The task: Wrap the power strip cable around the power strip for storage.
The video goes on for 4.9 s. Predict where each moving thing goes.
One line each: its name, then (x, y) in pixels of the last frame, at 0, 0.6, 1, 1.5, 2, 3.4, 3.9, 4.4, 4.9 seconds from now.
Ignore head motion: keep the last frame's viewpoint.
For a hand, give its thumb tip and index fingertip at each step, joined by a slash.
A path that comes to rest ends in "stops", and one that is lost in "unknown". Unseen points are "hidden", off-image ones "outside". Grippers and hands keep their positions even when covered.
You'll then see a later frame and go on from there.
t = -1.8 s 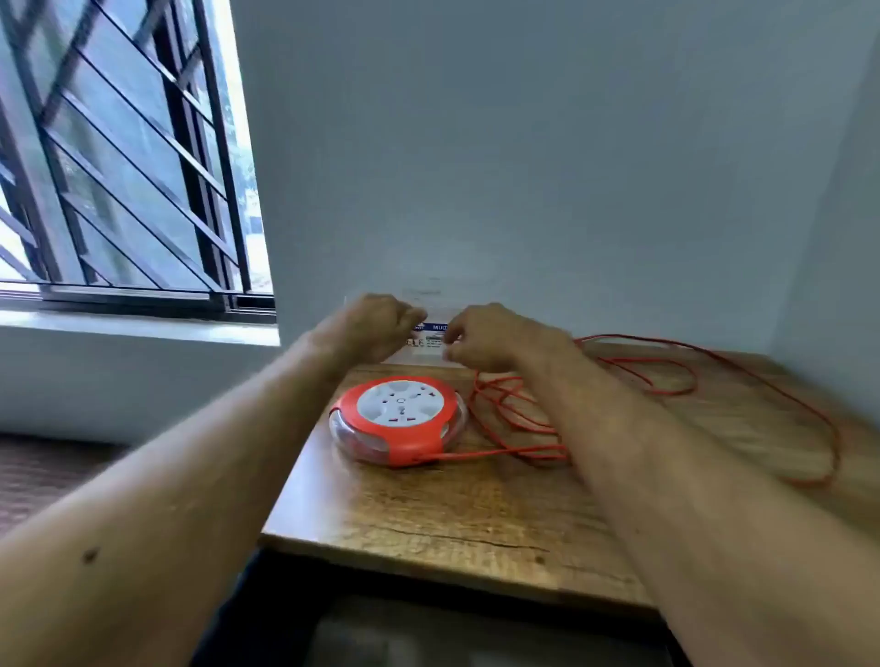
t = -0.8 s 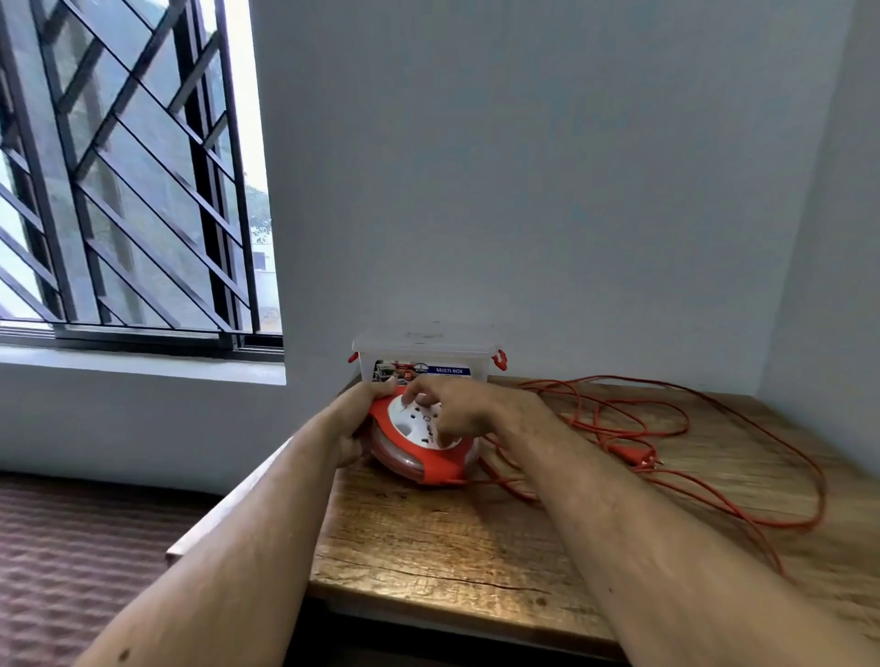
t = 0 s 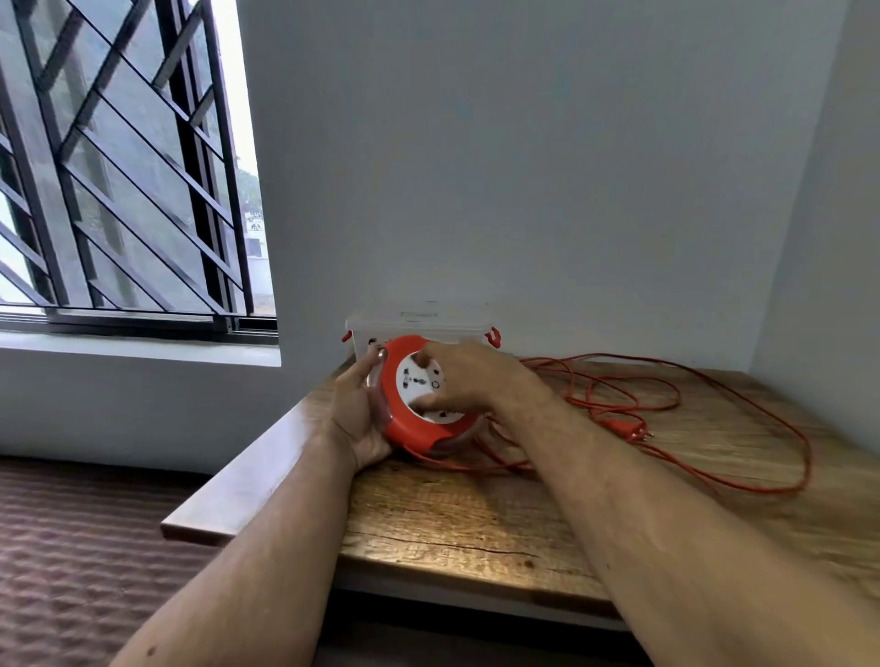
red and white extension cord reel: (424, 393) (425, 377) (422, 390) (448, 373) (448, 365) (454, 367) (425, 374) (425, 373) (440, 362)
left hand: (383, 347)/(428, 361) (380, 328)/(417, 350) (377, 346)/(408, 365) (420, 330)/(436, 348) (412, 327)/(419, 345) (423, 332)/(426, 343) (393, 331)/(392, 348) (408, 320)/(404, 342) (416, 310)/(404, 328)
right hand: (415, 399)/(419, 357) (448, 387)/(393, 358) (415, 390)/(397, 352) (439, 389)/(442, 335) (469, 380)/(438, 327) (443, 359)/(462, 322) (451, 383)/(422, 335) (433, 392)/(403, 341) (453, 354)/(462, 344)

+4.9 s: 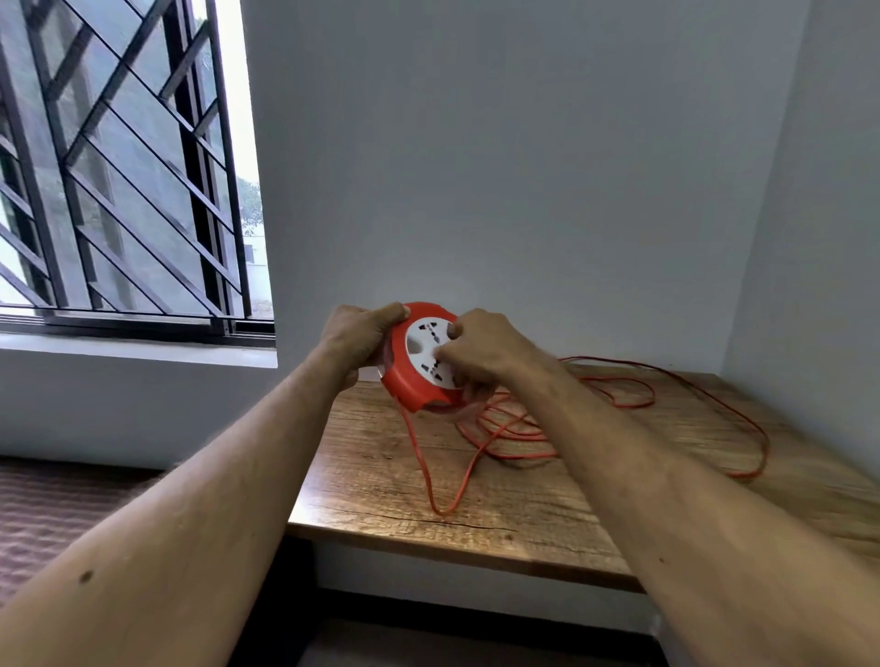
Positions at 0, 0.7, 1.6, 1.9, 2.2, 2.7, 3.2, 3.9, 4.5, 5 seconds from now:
red and white extension cord reel: (430, 359) (414, 363) (420, 358) (441, 369) (427, 334) (429, 350) (437, 346) (439, 351) (440, 360) (442, 360)
left hand: (409, 311)/(397, 327) (398, 315)/(387, 334) (396, 315)/(390, 332) (433, 318)/(421, 342) (399, 290)/(391, 307) (412, 300)/(406, 322) (417, 298)/(416, 330) (431, 301)/(423, 326) (422, 305)/(419, 329) (423, 311)/(413, 339)
right hand: (442, 351)/(451, 342) (426, 376)/(393, 334) (440, 369)/(397, 337) (439, 350)/(443, 369) (468, 369)/(456, 323) (424, 371)/(417, 314) (454, 359)/(446, 360) (435, 337)/(468, 331) (438, 375)/(426, 320) (467, 349)/(478, 334)

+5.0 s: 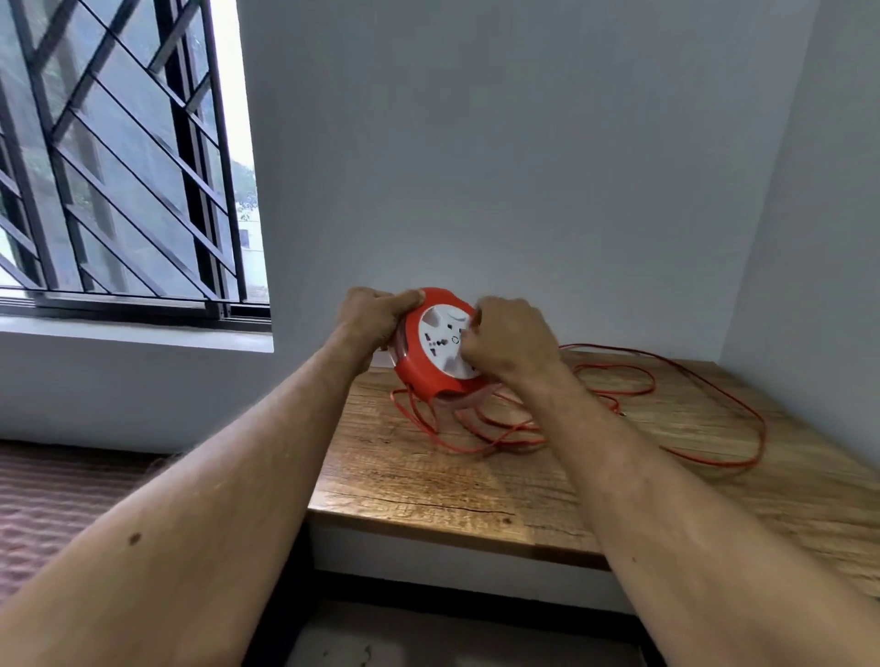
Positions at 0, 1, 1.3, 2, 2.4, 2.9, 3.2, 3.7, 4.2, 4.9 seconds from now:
red and white extension cord reel: (441, 344) (479, 296) (458, 324) (445, 320) (443, 331) (450, 334) (433, 337) (436, 331) (430, 337) (433, 319)
left hand: (422, 294)/(411, 322) (470, 314)/(459, 326) (453, 287)/(452, 305) (424, 264)/(426, 310) (433, 273)/(420, 316) (442, 279)/(420, 325) (418, 281)/(412, 325) (422, 272)/(415, 313) (414, 283)/(400, 328) (414, 255)/(405, 302)
right hand: (467, 333)/(477, 318) (474, 272)/(497, 297) (447, 292)/(479, 308) (439, 322)/(457, 279) (460, 343)/(457, 298) (447, 308)/(452, 339) (454, 354)/(436, 308) (434, 359)/(424, 300) (463, 333)/(466, 321) (420, 308)/(453, 277)

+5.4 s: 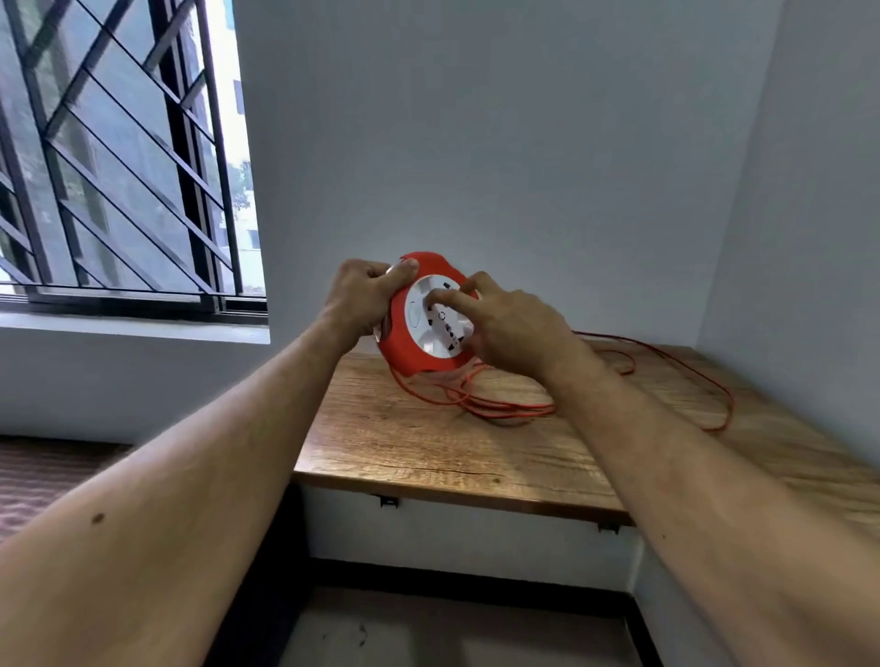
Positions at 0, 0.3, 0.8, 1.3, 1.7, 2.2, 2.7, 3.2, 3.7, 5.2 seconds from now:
red and white extension cord reel: (430, 316) (431, 324) (424, 336) (417, 326) (420, 289) (415, 286) (412, 281) (438, 304) (428, 303) (415, 324)
left hand: (416, 261)/(399, 303) (417, 267)/(410, 303) (417, 277)/(408, 312) (404, 271)/(395, 306) (408, 234)/(398, 273) (393, 230)/(398, 266) (380, 225)/(390, 257) (426, 249)/(413, 289) (401, 248)/(400, 291) (408, 268)/(408, 298)
right hand: (461, 339)/(435, 295) (466, 341)/(423, 289) (455, 346)/(412, 331) (429, 345)/(431, 292) (413, 277)/(442, 265) (437, 314)/(403, 270) (434, 310)/(390, 264) (430, 285)/(432, 308) (433, 321)/(428, 280) (448, 339)/(398, 325)

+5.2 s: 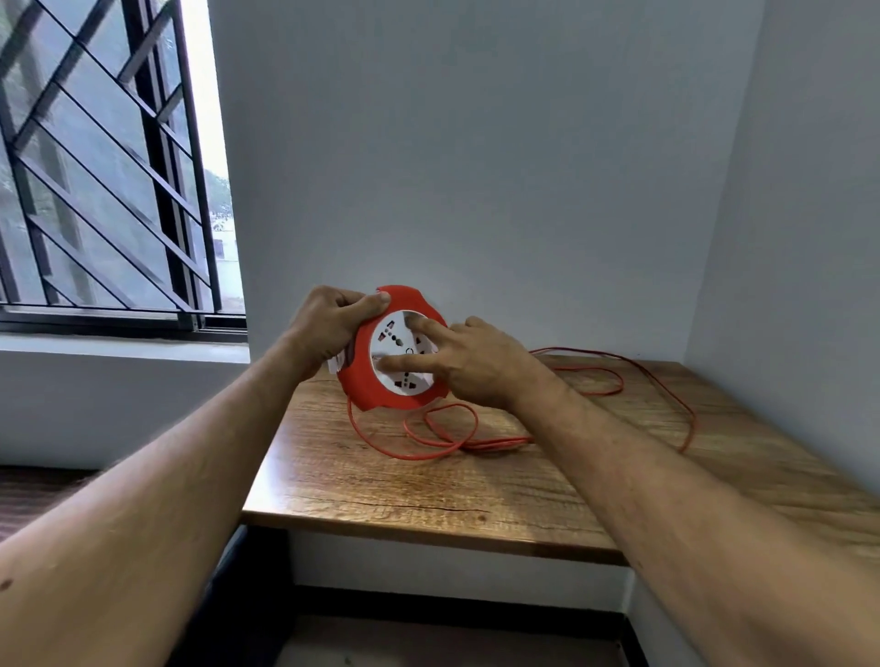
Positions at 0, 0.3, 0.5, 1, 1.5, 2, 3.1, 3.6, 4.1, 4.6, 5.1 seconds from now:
red and white extension cord reel: (396, 349) (405, 354) (419, 330) (404, 329) (400, 329) (425, 316) (410, 331) (425, 344) (421, 354) (422, 353) (420, 337)
left hand: (388, 291)/(388, 322) (404, 293)/(402, 324) (408, 276)/(398, 311) (381, 277)/(380, 314) (378, 270)/(379, 306) (405, 270)/(392, 311) (386, 281)/(383, 320) (409, 313)/(399, 334) (404, 298)/(405, 333) (407, 299)/(406, 334) (392, 292)/(381, 336)
right hand: (430, 365)/(377, 351) (430, 385)/(393, 355) (407, 328)/(442, 293) (421, 346)/(394, 305) (442, 343)/(390, 322) (411, 315)/(436, 294) (414, 355)/(393, 304) (437, 324)/(423, 340) (448, 356)/(402, 327) (418, 367)/(437, 325) (443, 356)/(439, 335)

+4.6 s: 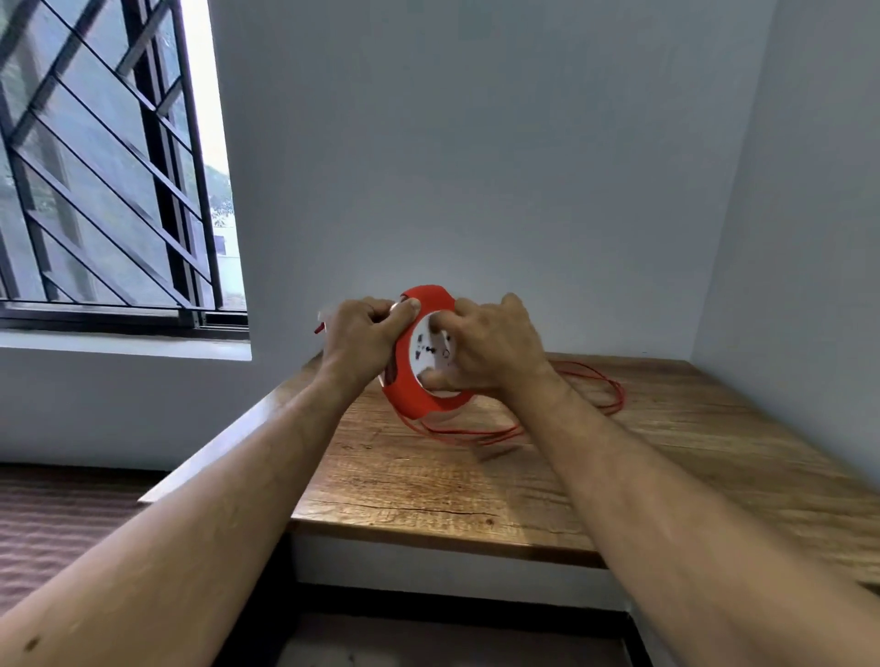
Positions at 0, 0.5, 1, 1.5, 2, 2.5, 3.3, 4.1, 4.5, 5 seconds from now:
red and white extension cord reel: (428, 352) (425, 335) (425, 339) (436, 331) (430, 343) (442, 308) (436, 236) (429, 281) (438, 295) (445, 267)
left hand: (412, 297)/(411, 332) (396, 289)/(386, 334) (410, 283)/(405, 314) (423, 284)/(410, 319) (414, 288)/(407, 328) (426, 254)/(411, 294) (395, 182)/(398, 231) (400, 227)/(402, 264) (417, 242)/(410, 276) (404, 215)/(407, 263)
right hand: (423, 366)/(443, 323) (449, 354)/(444, 334) (450, 367)/(412, 342) (441, 305)/(434, 330) (467, 363)/(414, 344) (435, 322)/(452, 271) (421, 308)/(457, 309) (441, 305)/(419, 253) (424, 284)/(465, 269) (413, 352)/(439, 304)

